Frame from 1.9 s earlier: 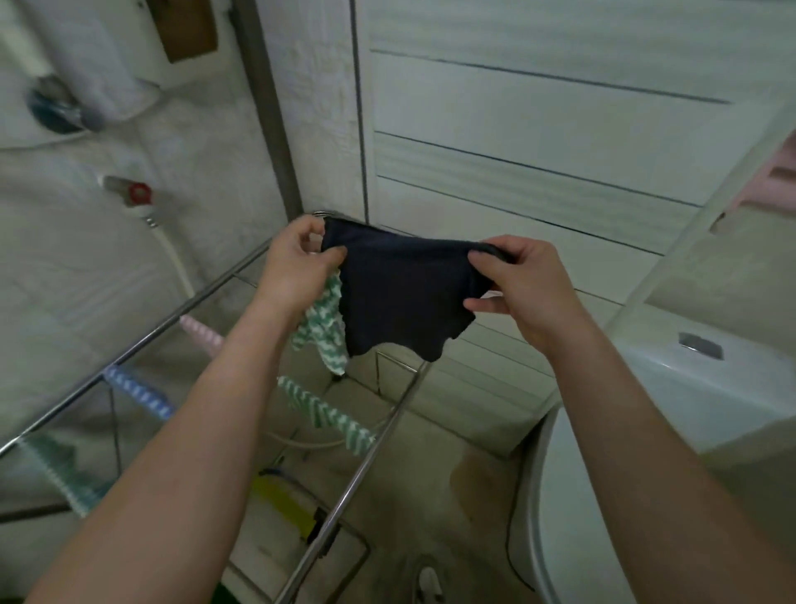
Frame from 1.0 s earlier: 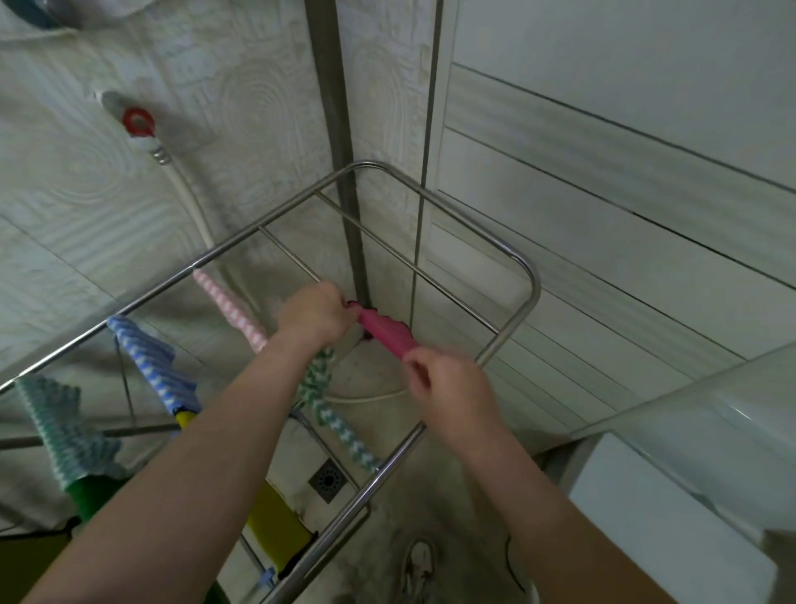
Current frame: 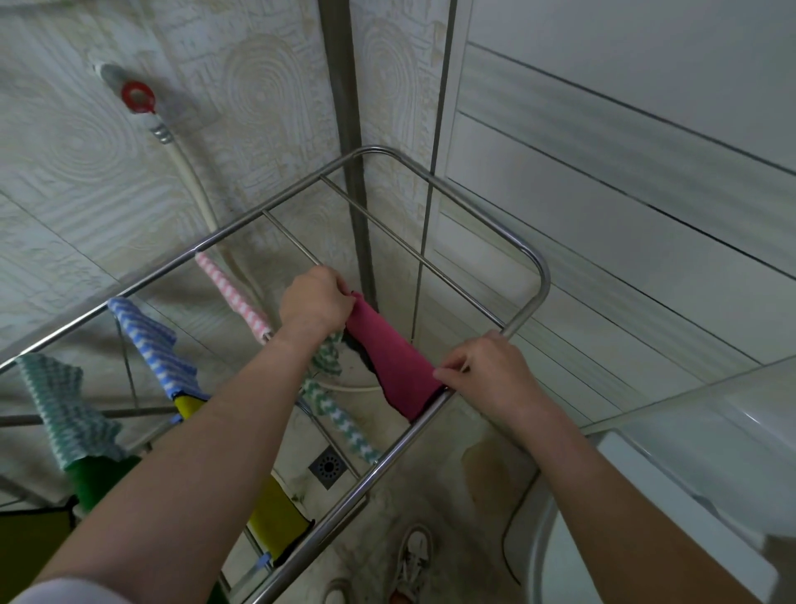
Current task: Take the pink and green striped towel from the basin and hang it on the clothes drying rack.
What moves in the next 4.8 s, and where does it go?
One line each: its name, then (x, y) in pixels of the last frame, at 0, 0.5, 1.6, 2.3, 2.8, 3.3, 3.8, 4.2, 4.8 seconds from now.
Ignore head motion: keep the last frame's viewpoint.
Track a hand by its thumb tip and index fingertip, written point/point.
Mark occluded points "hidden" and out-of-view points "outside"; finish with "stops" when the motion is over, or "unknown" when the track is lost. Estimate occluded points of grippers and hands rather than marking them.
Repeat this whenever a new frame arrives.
green striped towel: (327, 355) (324, 338) (318, 263) (301, 253) (296, 251) (308, 262) (300, 248) (310, 252) (299, 254)
left hand: (351, 295)/(347, 298) (334, 293)/(343, 264) (271, 250)/(284, 241) (244, 240)/(223, 216) (277, 251)/(254, 237) (295, 269)/(263, 248) (309, 250)/(280, 220) (319, 252)/(285, 219) (363, 306)/(357, 276)
right hand: (432, 367)/(435, 370) (404, 329)/(400, 318) (374, 193)/(381, 190) (309, 191)/(314, 189) (301, 199)/(312, 198) (316, 233)/(328, 213) (296, 237)/(292, 239) (307, 238)/(303, 238) (355, 298)/(351, 293)

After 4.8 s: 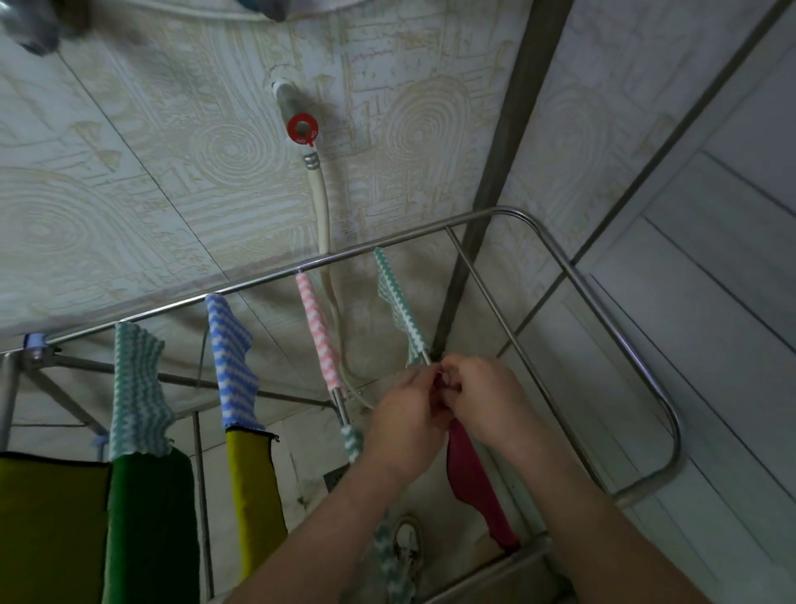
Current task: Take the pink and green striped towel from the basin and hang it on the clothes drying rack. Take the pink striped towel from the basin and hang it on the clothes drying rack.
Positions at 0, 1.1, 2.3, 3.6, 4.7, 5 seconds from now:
left hand: (447, 404)/(451, 366) outside outside unknown
right hand: (440, 389)/(438, 382) outside outside unknown

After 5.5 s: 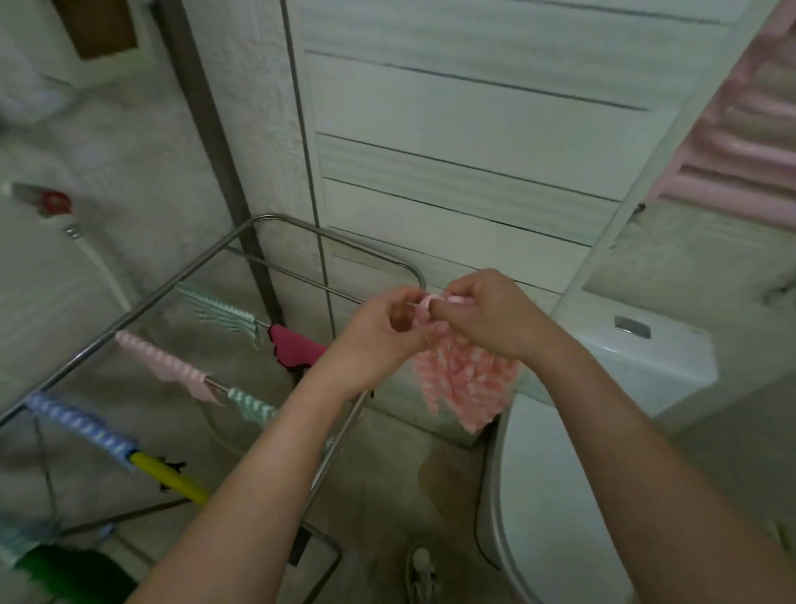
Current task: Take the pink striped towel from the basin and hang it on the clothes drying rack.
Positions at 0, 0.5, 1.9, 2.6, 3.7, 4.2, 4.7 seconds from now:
pink striped towel: (450, 361) (373, 262) (368, 312) (370, 312) (355, 303) stops
pink striped towel: (470, 380) (416, 311) (439, 303) (420, 335) (308, 332) (241, 390) (227, 285)
pink striped towel: (483, 399) (438, 324) (453, 307) (429, 340) (404, 363) (320, 386) (307, 291)
left hand: (446, 329)/(444, 308) (363, 207)/(374, 216) (338, 265)/(335, 249) (356, 288)/(328, 280) (278, 300)/(284, 301) (237, 351)/(260, 327) (211, 262)/(218, 274)
right hand: (426, 301)/(446, 325) (387, 288)/(395, 291) (405, 277)/(414, 275) (387, 306)/(396, 311) (345, 330)/(323, 323) (231, 312)/(210, 323) (237, 262)/(236, 256)

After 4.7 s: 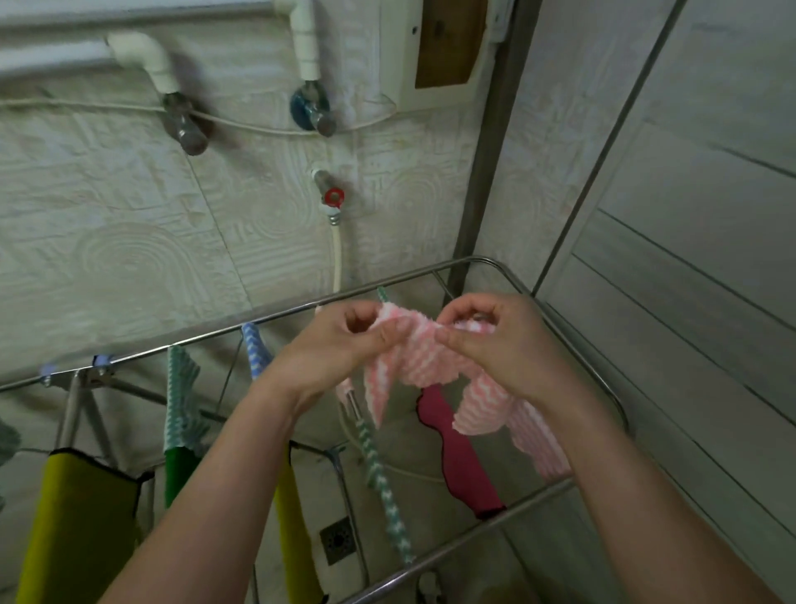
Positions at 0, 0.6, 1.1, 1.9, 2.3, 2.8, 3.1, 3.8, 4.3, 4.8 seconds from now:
pink striped towel: (410, 351) (446, 313) (509, 266) (463, 308) (455, 304) (449, 288) (450, 284) (445, 302) (442, 315) (442, 315)
pink striped towel: (485, 405) (510, 344) (556, 303) (517, 319) (497, 312) (497, 331) (505, 341) (455, 336) (207, 474) outside
left hand: (410, 326)/(410, 332) (451, 269)/(478, 238) (475, 239)/(486, 232) (422, 294)/(429, 282) (432, 294)/(431, 278) (475, 315)/(463, 288) (488, 330)/(463, 294) (459, 309)/(460, 315) (193, 406)/(218, 398) outside
right hand: (434, 331)/(436, 326) (466, 306)/(457, 298) (511, 280)/(510, 277) (486, 274)/(492, 291) (469, 270)/(470, 271) (467, 304)/(470, 314) (465, 309)/(466, 316) (438, 253)/(426, 260) (222, 430)/(210, 390) outside

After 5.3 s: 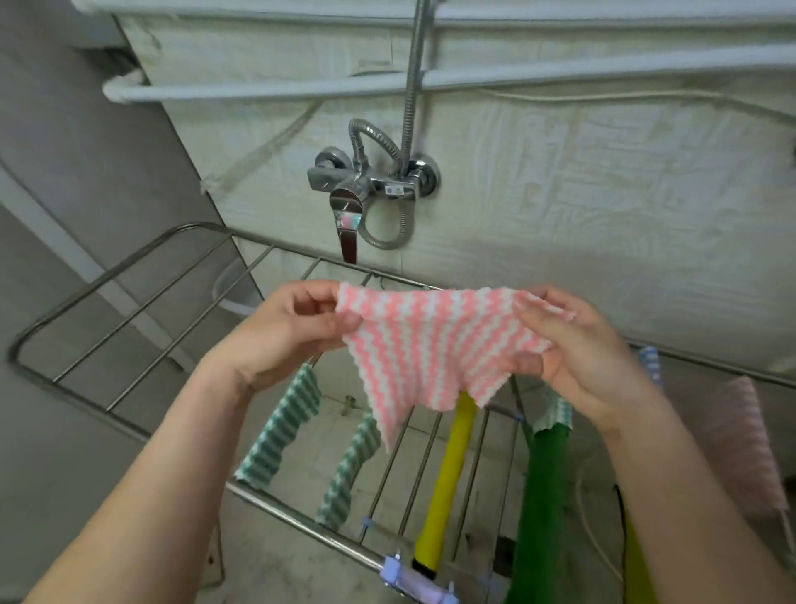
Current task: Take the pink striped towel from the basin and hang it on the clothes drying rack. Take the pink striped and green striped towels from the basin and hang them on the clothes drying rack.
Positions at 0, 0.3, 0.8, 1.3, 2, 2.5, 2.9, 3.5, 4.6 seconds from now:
pink striped towel: (429, 342) (327, 292) (288, 309) (331, 299) (338, 296) (343, 301) (332, 301) (332, 301) hidden
left hand: (366, 330)/(375, 315) (278, 251)/(283, 248) (284, 267)/(284, 259) (320, 309)/(330, 268) (344, 311)/(351, 284) (346, 319)/(348, 288) (305, 386)/(322, 327) (327, 341)/(329, 352) outside
right hand: (515, 303)/(507, 306) (388, 296)/(385, 295) (354, 302)/(343, 308) (397, 284)/(384, 298) (408, 327)/(405, 343) (399, 323)/(408, 338) (352, 422)/(369, 420) (364, 403)/(372, 425) unknown

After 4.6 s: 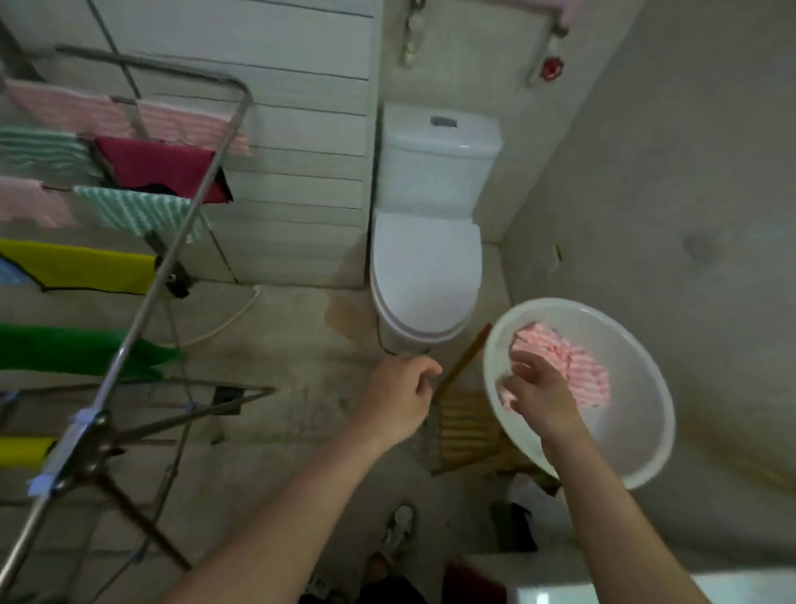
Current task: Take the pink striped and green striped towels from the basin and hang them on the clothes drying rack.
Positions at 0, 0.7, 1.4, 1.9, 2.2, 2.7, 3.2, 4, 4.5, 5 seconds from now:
green striped towel: hidden (570, 330) (570, 330) (568, 334) (556, 336) (596, 316) (585, 328) (219, 410) (24, 554) outside
pink striped towel: (537, 349) (537, 349) (589, 369) (555, 374) (577, 364) (600, 367) (611, 337) (279, 346) (154, 420) (148, 491)
pink striped towel: hidden hidden hidden hidden (569, 386) (572, 381) (578, 371) (397, 376) (206, 523) (187, 502)
left hand: (426, 376)/(444, 366) (538, 394)/(544, 372) (556, 346)/(536, 349) (557, 346)/(547, 357) (543, 349)/(538, 336) (575, 319)/(573, 325) (586, 313)/(582, 307) (240, 320)/(250, 329) (64, 419)/(74, 415) outside/(32, 507)
right hand: (502, 381)/(505, 356) (561, 427)/(556, 416) (612, 374)/(604, 374) (555, 373)/(550, 368) (584, 357)/(582, 360) (606, 369)/(611, 368) (605, 321)/(591, 316) (370, 324)/(372, 334) (167, 392)/(163, 402) (73, 471)/(51, 487)

